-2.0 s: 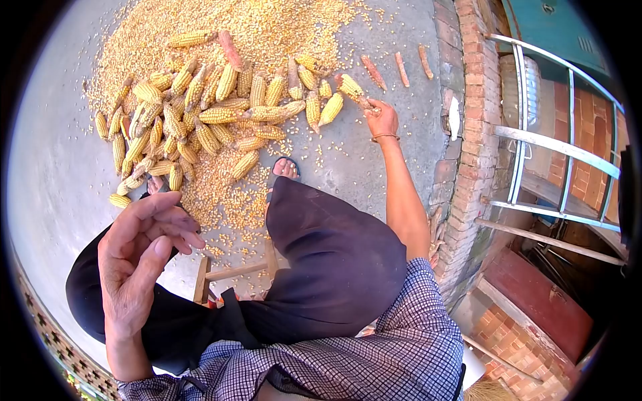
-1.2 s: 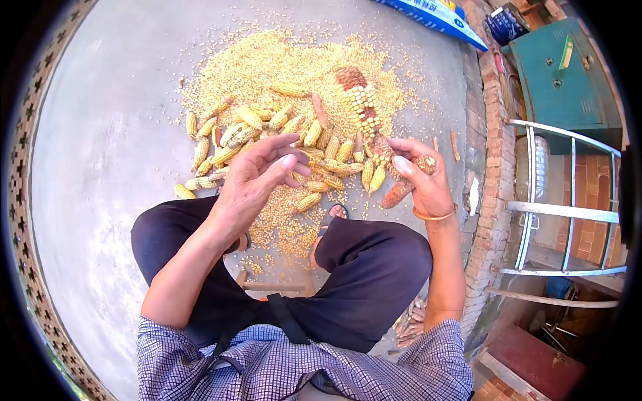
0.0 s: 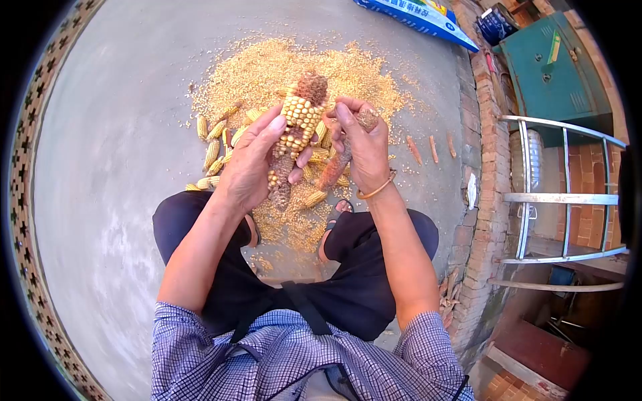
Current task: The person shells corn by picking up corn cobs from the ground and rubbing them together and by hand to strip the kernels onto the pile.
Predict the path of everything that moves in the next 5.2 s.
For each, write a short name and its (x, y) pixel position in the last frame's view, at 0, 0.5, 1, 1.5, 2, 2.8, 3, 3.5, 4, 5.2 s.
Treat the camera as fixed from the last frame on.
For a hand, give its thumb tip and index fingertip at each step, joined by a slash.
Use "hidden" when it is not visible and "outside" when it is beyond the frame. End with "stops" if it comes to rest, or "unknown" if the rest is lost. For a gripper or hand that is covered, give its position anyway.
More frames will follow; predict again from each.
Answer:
partly shelled corn ear: (297, 130) (319, 126) (317, 129) (330, 140) (323, 142) (323, 141) (323, 144) (327, 148) (323, 143) (308, 161)
bare reddish corn cob: (343, 153) (337, 147) (345, 143) (357, 147) (355, 151) (351, 152) (349, 155) (359, 152) (352, 155) (357, 152)
left hand: (281, 114)/(303, 109) (318, 148)/(305, 110) (318, 157)/(304, 121) (334, 167)/(327, 139) (316, 144)/(330, 147) (330, 164)/(326, 137) (328, 169)/(322, 135) (333, 177)/(322, 139) (328, 158)/(327, 144) (298, 128)/(324, 139)
right hand: (339, 107)/(336, 102) (333, 111)/(328, 101) (345, 108)/(339, 88) (349, 102)/(347, 111) (365, 103)/(344, 96) (349, 110)/(339, 95) (340, 117)/(337, 100) (343, 109)/(341, 117) (351, 107)/(334, 107) (320, 152)/(314, 115)

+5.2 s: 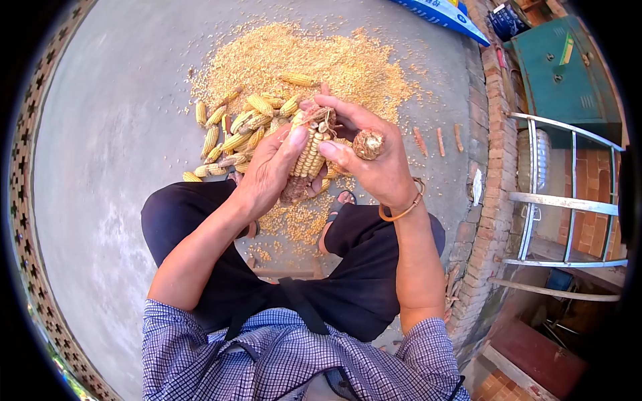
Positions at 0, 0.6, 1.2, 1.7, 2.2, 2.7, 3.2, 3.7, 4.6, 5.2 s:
partly shelled corn ear: (309, 155) (312, 163) (318, 163) (299, 164) (311, 169) (314, 175) (323, 176) (333, 178) (295, 160) (291, 128)
bare reddish corn cob: (365, 146) (375, 157) (390, 150) (471, 193) (478, 244) (365, 187) (379, 201) (429, 186) (484, 227) (318, 182)
left hand: (298, 118)/(327, 130) (310, 131)/(322, 150) (322, 147)/(327, 136) (287, 125)/(325, 151) (311, 124)/(336, 138) (314, 130)/(335, 157) (347, 195)/(341, 163) (349, 210)/(345, 164) (272, 142)/(322, 115) (307, 138)/(290, 102)
right hand: (322, 146)/(316, 103) (338, 146)/(327, 125) (349, 139)/(347, 130) (456, 187)/(457, 185) (467, 232)/(470, 232) (343, 165)/(326, 152) (356, 176)/(354, 165) (411, 163)/(406, 155) (467, 205)/(475, 199) (279, 179)/(290, 163)

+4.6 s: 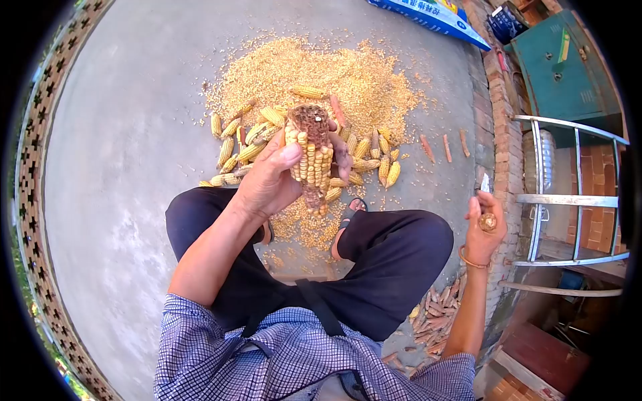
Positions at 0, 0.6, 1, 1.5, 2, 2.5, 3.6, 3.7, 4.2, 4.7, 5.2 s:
partly shelled corn ear: (312, 158) (306, 135) (314, 141) (309, 157) (306, 134) (323, 156) (333, 172) (336, 171) (334, 159) (339, 166) (342, 162)
bare reddish corn cob: (487, 222) (331, 183) (332, 186) (318, 206) (343, 186) (371, 160) (349, 142) (350, 137) (382, 153) (367, 133) (384, 149)
left hand: (294, 141)/(334, 122) (322, 141)/(305, 111) (321, 149)/(314, 105) (294, 115)/(315, 104) (323, 153)/(303, 112) (341, 182)/(328, 134) (339, 190)/(337, 169) (347, 194)/(343, 170) (350, 178)/(347, 161) (348, 186)/(345, 159) (355, 168)/(353, 165)
right hand: (469, 202)/(477, 196) (296, 180)/(305, 166) (309, 183)/(312, 168) (311, 187)/(291, 163) (327, 154)/(324, 149) (337, 145)/(345, 122) (334, 138)/(346, 132) (338, 136)/(350, 127) (353, 133)/(357, 113) (348, 124)/(350, 119) (352, 143)/(357, 121)

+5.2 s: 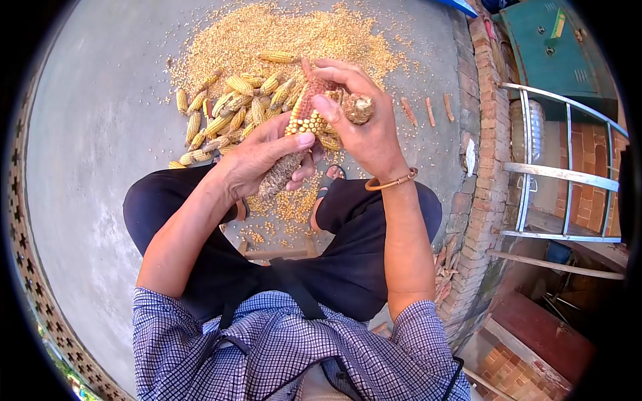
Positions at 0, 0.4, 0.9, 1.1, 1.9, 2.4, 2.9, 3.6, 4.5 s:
partly shelled corn ear: (303, 126) (308, 144) (306, 131) (308, 142) (304, 127) (306, 123) (316, 123) (314, 122) (305, 114)
bare reddish corn cob: (354, 108) (328, 97) (346, 113) (322, 106) (338, 106) (375, 116) (362, 118) (369, 108) (372, 114)
left hand: (319, 133)/(318, 129) (320, 171)/(318, 147) (322, 152)/(312, 155) (320, 164)/(312, 159) (326, 147)/(317, 153) (301, 140)/(338, 133) (303, 125)/(331, 131) (313, 125)/(321, 121) (317, 135)/(313, 112)
right hand: (313, 103)/(320, 77) (309, 86)/(320, 97) (308, 105)/(317, 86) (300, 112)/(316, 104) (304, 94)/(315, 76) (366, 67)/(355, 64) (333, 91)/(329, 78) (332, 87)/(344, 64) (344, 74)/(346, 74)

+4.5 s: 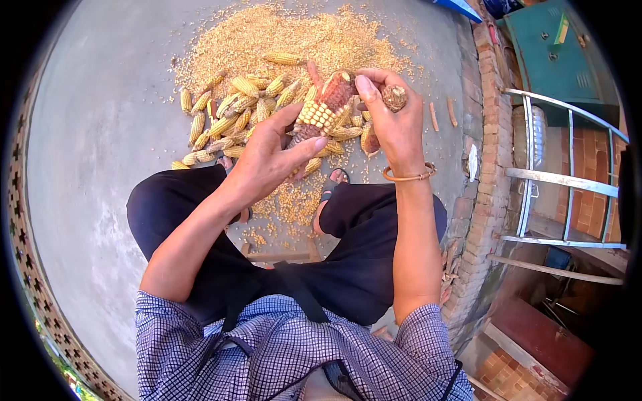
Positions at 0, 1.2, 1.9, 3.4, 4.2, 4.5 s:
partly shelled corn ear: (316, 118) (311, 121) (307, 134) (313, 133) (306, 125) (305, 123)
bare reddish corn cob: (382, 120) (366, 128) (356, 130) (359, 127) (353, 121) (350, 123)
left hand: (328, 140)/(323, 117) (292, 102)/(323, 119) (296, 102)/(327, 112) (316, 141)/(329, 117) (315, 134)/(321, 100) (317, 135)/(320, 109)
right hand: (356, 80)/(358, 79) (354, 79)/(344, 65) (325, 100)/(330, 88) (343, 92)/(334, 74) (331, 93)/(329, 73) (327, 93)/(328, 75)

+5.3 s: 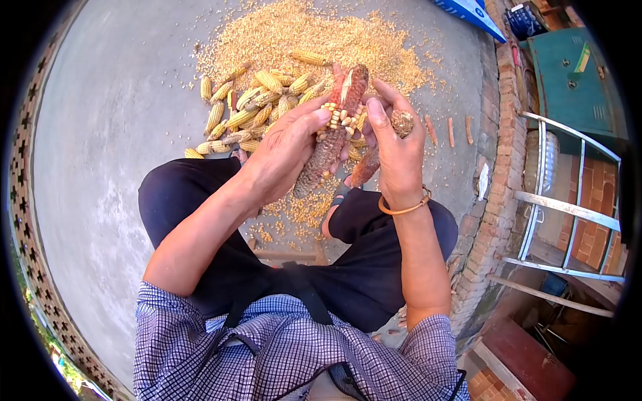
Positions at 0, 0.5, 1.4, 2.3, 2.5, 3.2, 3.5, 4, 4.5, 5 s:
left hand: (333, 112)/(355, 106) (344, 130)/(336, 81) (320, 106)/(332, 79) (330, 115)/(335, 75) (332, 119)/(336, 76) (344, 140)/(338, 81) (347, 138)/(345, 88) (357, 138)/(360, 102) (364, 142)/(363, 106) (362, 149)/(364, 111)
right hand: (365, 105)/(377, 81) (354, 118)/(353, 99) (351, 123)/(354, 98) (359, 120)/(359, 106) (362, 116)/(360, 96) (358, 120)/(362, 99) (362, 117)/(358, 101) (360, 112)/(356, 98) (365, 109)/(357, 106) (366, 106)/(356, 105)

